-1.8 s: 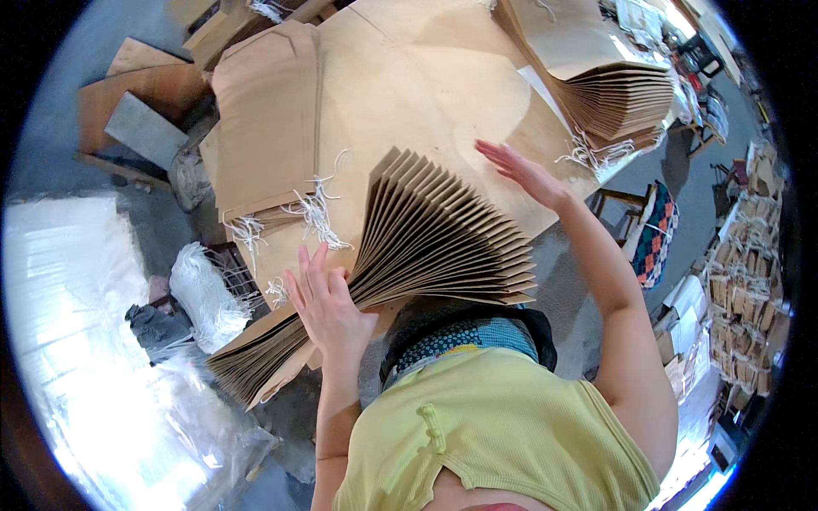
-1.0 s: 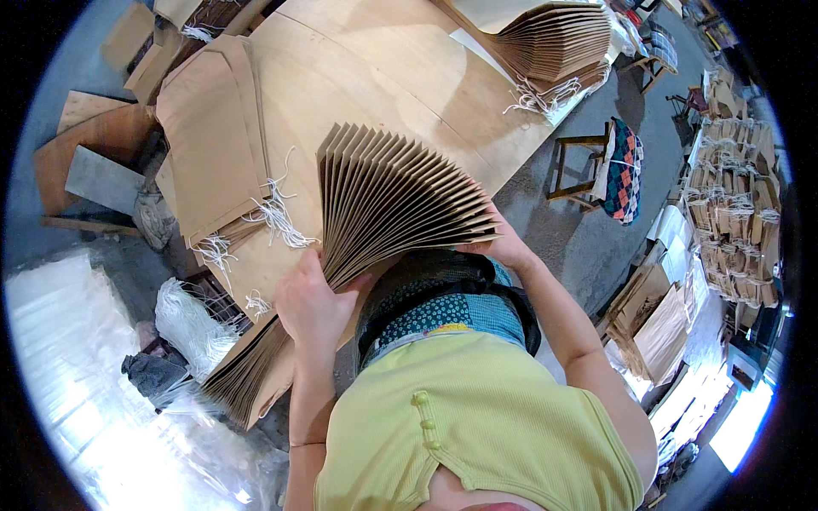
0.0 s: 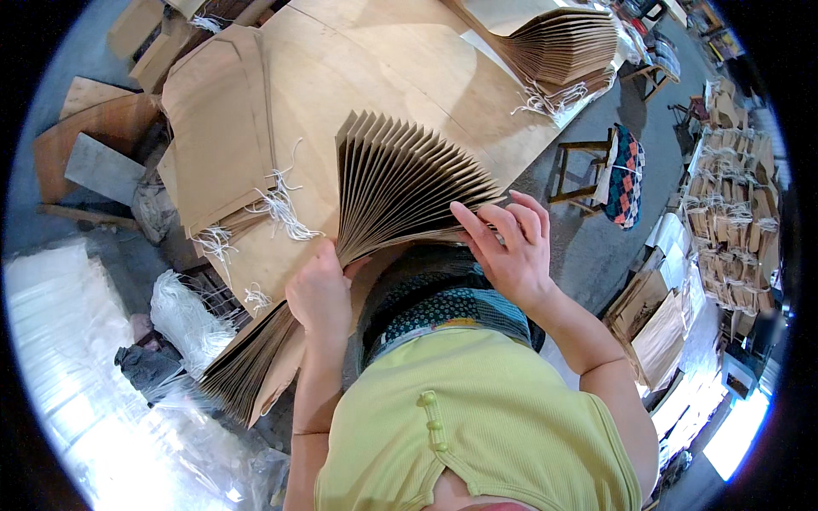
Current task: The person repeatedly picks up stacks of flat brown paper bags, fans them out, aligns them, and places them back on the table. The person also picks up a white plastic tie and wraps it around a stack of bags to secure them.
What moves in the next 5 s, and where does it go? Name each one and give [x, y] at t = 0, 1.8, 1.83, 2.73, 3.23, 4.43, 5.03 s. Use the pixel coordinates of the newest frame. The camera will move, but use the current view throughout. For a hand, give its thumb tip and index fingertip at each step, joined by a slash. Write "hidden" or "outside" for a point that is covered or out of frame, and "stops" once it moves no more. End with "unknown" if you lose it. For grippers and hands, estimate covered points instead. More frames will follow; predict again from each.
stack of brown paper bags with white drawstrings: [362, 238] [354, 239] [353, 238] [350, 244] [338, 242] [292, 282] [282, 215]
left hand: [366, 255]/[331, 247] [369, 257]/[330, 241] [369, 256]/[330, 242] [371, 254]/[336, 249] [382, 267]/[349, 214] [273, 337]/[274, 315] [295, 321]/[283, 299]
right hand: [476, 235]/[461, 214] [428, 221]/[424, 188] [426, 221]/[421, 186] [409, 223]/[398, 183] [413, 230]/[399, 190] [400, 210]/[378, 189] [416, 200]/[390, 185]

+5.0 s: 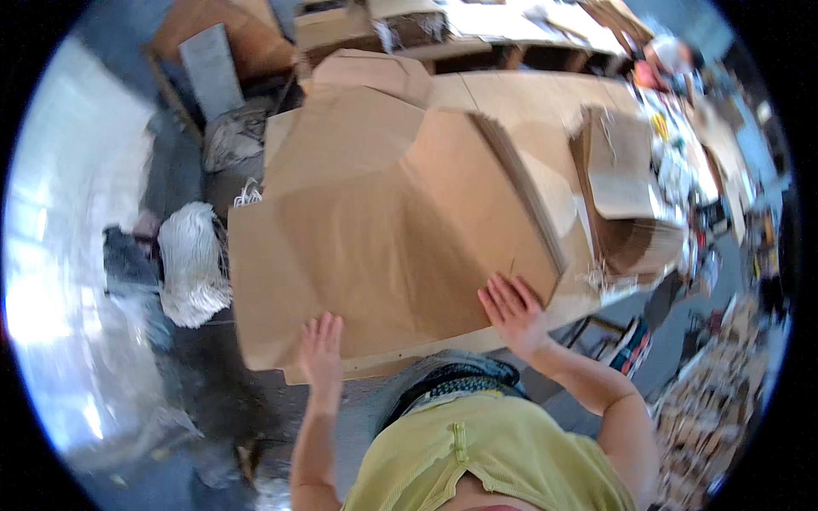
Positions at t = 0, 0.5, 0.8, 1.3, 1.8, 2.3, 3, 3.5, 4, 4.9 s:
stack of brown paper bags with white drawstrings: [390, 255] [430, 278] [455, 251] [447, 251] [426, 279] [477, 314] [476, 323] [427, 346] [393, 348] [509, 227]
left hand: [332, 341]/[336, 317] [477, 242]/[488, 220] [498, 245]/[506, 228] [492, 229]/[489, 208] [386, 253]/[381, 244] [381, 339]/[379, 321] [386, 357]/[390, 331] [399, 355]/[396, 341] [308, 374]/[305, 353] [468, 309]/[459, 312]
right hand: [497, 311]/[488, 290] [499, 282]/[510, 259] [502, 293]/[513, 272] [504, 289]/[512, 270] [505, 283]/[512, 265] [529, 334]/[544, 294] [588, 275]/[568, 262] [473, 362]/[489, 312] [488, 330]/[506, 317] [485, 265]/[477, 249]

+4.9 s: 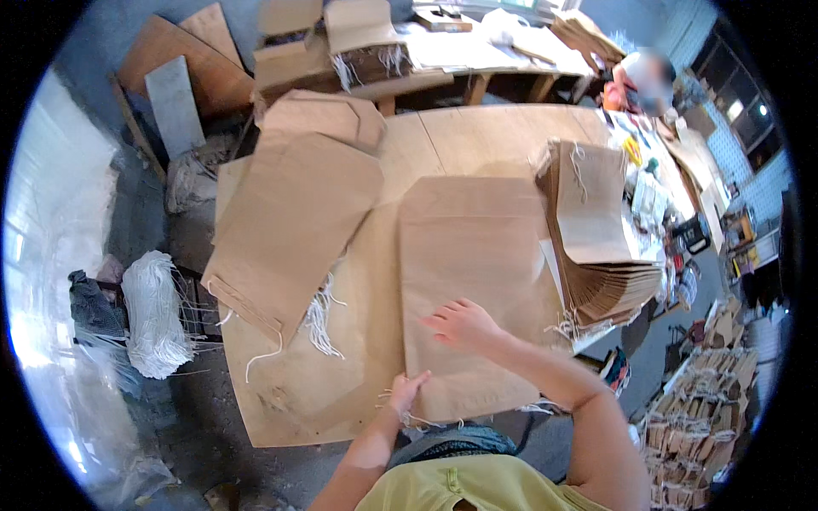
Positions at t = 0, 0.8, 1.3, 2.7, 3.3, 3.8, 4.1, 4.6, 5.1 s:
left hand: [430, 373]/[422, 374] [423, 372]/[413, 377] [343, 424]/[346, 419] [217, 459]/[222, 458] [114, 336]/[116, 328] [109, 279]/[106, 266] [156, 263]/[156, 259] [251, 233]/[247, 233] [314, 166]/[316, 170]
right hand: [443, 337]/[434, 320] [515, 376]/[522, 379] [477, 366]/[489, 347] unknown

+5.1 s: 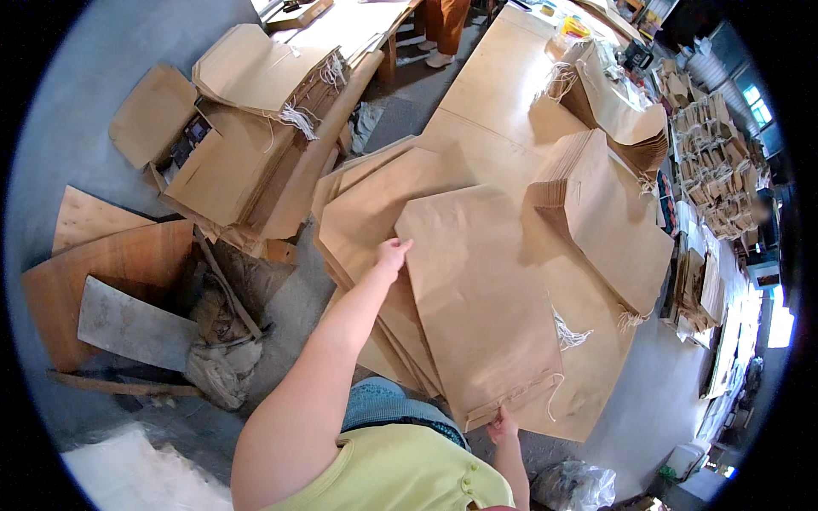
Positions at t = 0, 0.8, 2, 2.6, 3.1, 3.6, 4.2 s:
stack of brown paper bags with white drawstrings: [454, 294] [420, 250] [403, 256] [643, 267] [620, 412] [607, 409] [558, 411]
left hand: [413, 239]/[412, 241] [334, 250]/[319, 244] [330, 308]/[336, 305] [583, 356]/[594, 283] [573, 402]/[594, 369] [528, 392]/[554, 366] [502, 414]/[503, 361]
right hand: [504, 407]/[501, 407] [512, 367]/[516, 372] [443, 187]/[442, 202] [627, 305]/[616, 289] [571, 432]/[581, 418] [595, 401]/[617, 384] [602, 419]/[628, 394]

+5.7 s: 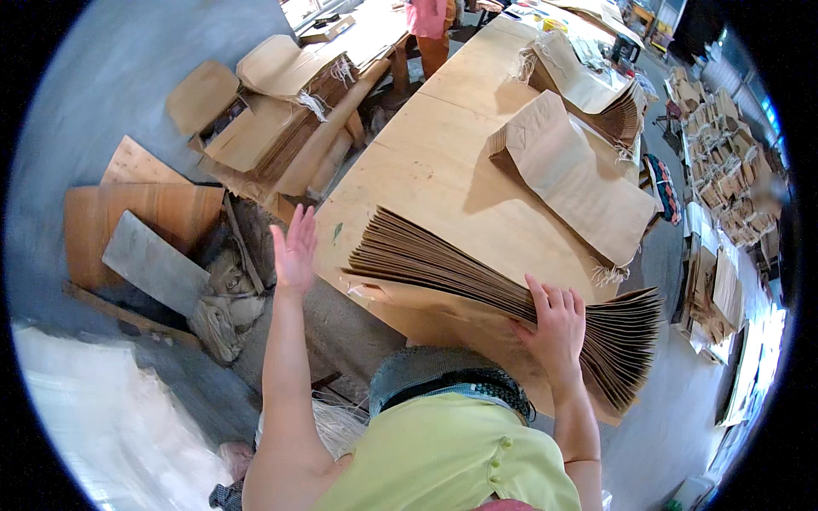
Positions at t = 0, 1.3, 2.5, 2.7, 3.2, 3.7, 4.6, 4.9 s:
stack of brown paper bags with white drawstrings: [498, 296] [510, 307] [532, 342] [520, 340] [486, 333] [475, 316] [505, 324] [503, 323]
left hand: [279, 224]/[309, 206] [490, 312]/[503, 268] [526, 371]/[558, 301] [529, 370]/[559, 303] [475, 338]/[510, 287] [487, 328]/[506, 304] [500, 346]/[505, 304] [499, 347]/[506, 301]
right hand: [514, 322]/[532, 276] [553, 348]/[578, 325] [616, 319]/[596, 305] [611, 311]/[587, 296] [576, 303]/[563, 316] [596, 322]/[579, 316] [612, 378]/[601, 354] [609, 396]/[600, 374]

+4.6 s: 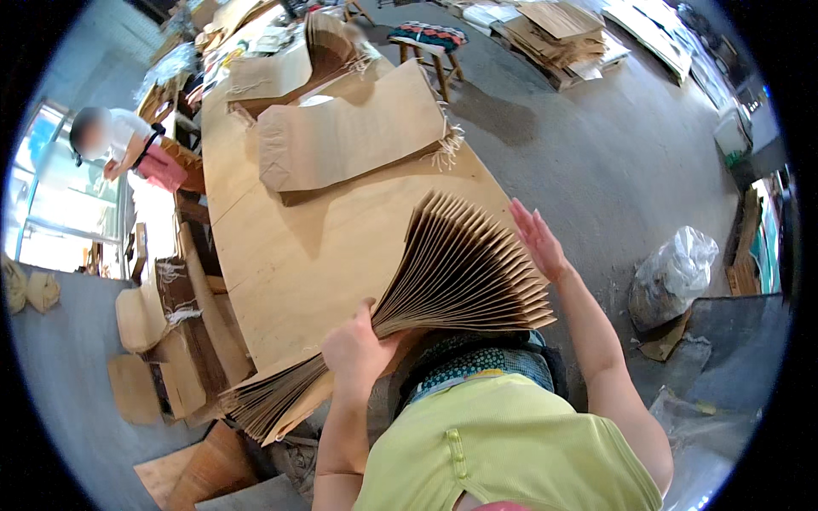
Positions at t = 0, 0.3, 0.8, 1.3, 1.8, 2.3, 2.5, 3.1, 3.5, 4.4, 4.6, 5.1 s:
stack of brown paper bags with white drawstrings: [390, 313] [385, 317] [399, 320] [380, 333] [356, 347] [364, 344] [374, 337] [411, 297] [411, 300] [405, 302] stops
left hand: [407, 329]/[373, 302] [404, 332]/[366, 303] [399, 333]/[377, 324] [407, 326]/[388, 314] [347, 361]/[333, 353] [399, 320]/[394, 318] [409, 309]/[411, 315] [406, 318]/[383, 298] stops
right hand: [536, 215]/[508, 210] [555, 226]/[529, 220] [546, 327]/[543, 277] [516, 301]/[546, 241] [431, 303]/[397, 281] [433, 302]/[420, 294] [426, 324]/[401, 294] [523, 316]/[525, 306] [510, 322]/[513, 313] [510, 320]/[503, 298] [495, 313]/[496, 288] [481, 307]/[489, 277]

